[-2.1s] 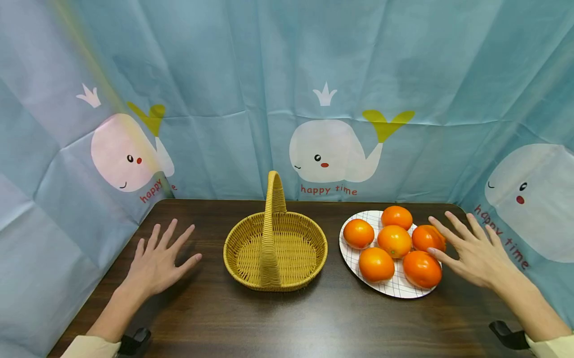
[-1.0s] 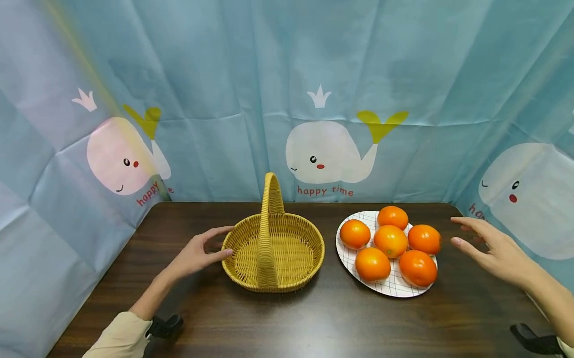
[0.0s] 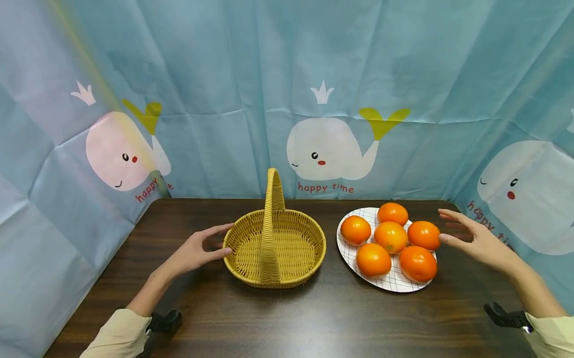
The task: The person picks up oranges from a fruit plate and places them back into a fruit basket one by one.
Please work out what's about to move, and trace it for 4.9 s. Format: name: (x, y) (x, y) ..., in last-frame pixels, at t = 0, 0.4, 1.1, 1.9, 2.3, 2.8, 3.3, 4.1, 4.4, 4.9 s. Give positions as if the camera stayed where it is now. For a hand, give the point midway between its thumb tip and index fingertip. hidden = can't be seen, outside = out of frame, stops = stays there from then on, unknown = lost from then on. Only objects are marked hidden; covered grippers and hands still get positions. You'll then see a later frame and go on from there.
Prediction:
orange: (424, 236) (424, 236) (424, 236) (431, 215) (411, 210) (390, 209) (366, 213) (339, 219) (329, 221) (312, 229)
right hand: (438, 226) (434, 228) (423, 232) (432, 213) (411, 208) (389, 206) (364, 210) (336, 218) (324, 220) (306, 229)

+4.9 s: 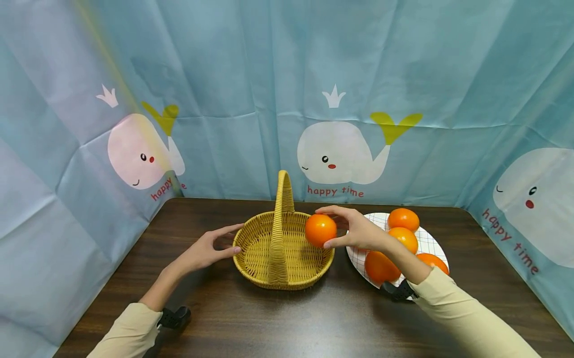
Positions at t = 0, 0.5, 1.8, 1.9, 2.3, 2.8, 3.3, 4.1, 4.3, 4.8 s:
orange: (320, 231) (312, 247) (291, 259) stops
orange: (431, 266) (431, 266) (431, 266) (431, 266) (431, 266) (431, 266) (431, 266) (431, 271) (436, 265) (436, 245)
right hand: (315, 231) (304, 250) (370, 232) (379, 231) (402, 230) (419, 235) (427, 252) (426, 269) (431, 262) (432, 242)

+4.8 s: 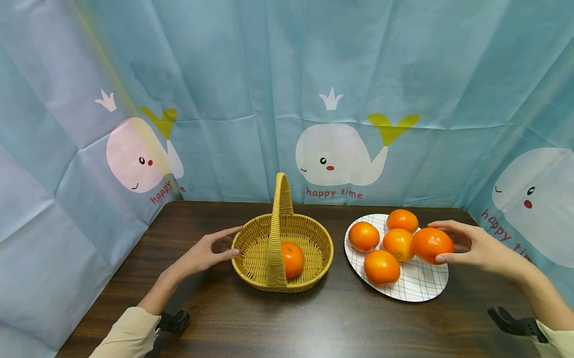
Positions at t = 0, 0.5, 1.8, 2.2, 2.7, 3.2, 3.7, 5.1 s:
orange: (432, 246) (413, 232) (356, 228) (342, 229) (331, 232) (322, 230) (312, 233) (254, 258)
right hand: (431, 243) (411, 230) (353, 226) (338, 229) (326, 232) (315, 231) (305, 233) (337, 230)

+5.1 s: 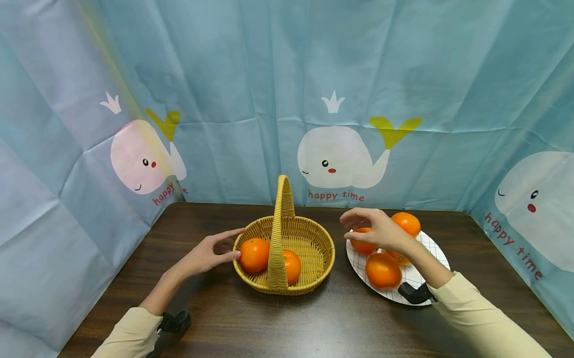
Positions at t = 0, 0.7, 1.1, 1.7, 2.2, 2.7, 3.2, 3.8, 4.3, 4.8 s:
orange: (383, 271) (383, 271) (383, 271) (383, 271) (383, 271) (383, 270) (382, 270) (382, 258) (366, 244) (346, 234)
right hand: (338, 232) (366, 232) (377, 233) (386, 247) (383, 264) (376, 273) (376, 273) (380, 260) (365, 246) (345, 233)

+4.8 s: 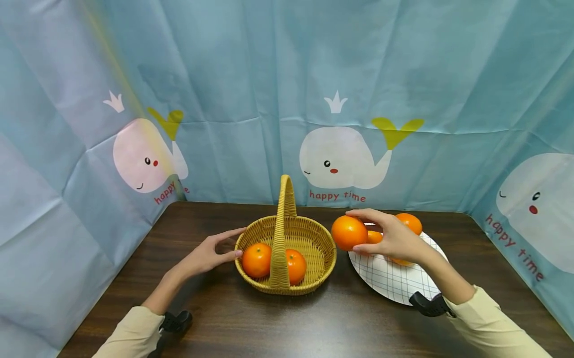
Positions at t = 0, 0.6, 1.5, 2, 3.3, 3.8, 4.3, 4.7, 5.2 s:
orange: (349, 234) (329, 234) (313, 241) (290, 241) stops
right hand: (346, 234) (323, 234) (305, 242) (313, 239) (384, 239) (403, 237) (417, 239) (412, 247) (401, 250)

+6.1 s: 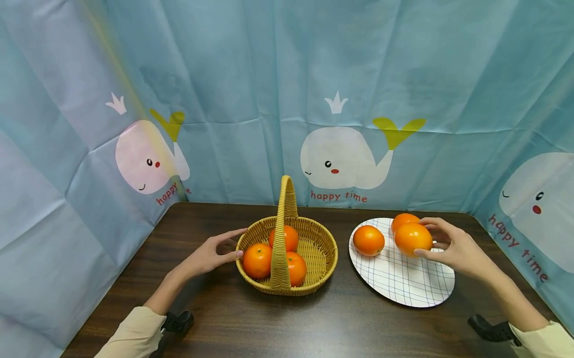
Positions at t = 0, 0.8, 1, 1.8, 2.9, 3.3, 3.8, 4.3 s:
yellowish orange: (413, 240) (406, 231) (398, 229) (374, 224) (336, 227) (324, 231) (315, 243) (314, 247)
right hand: (413, 240) (408, 232) (401, 230) (376, 224) (336, 226) (322, 232) (312, 243) (311, 246)

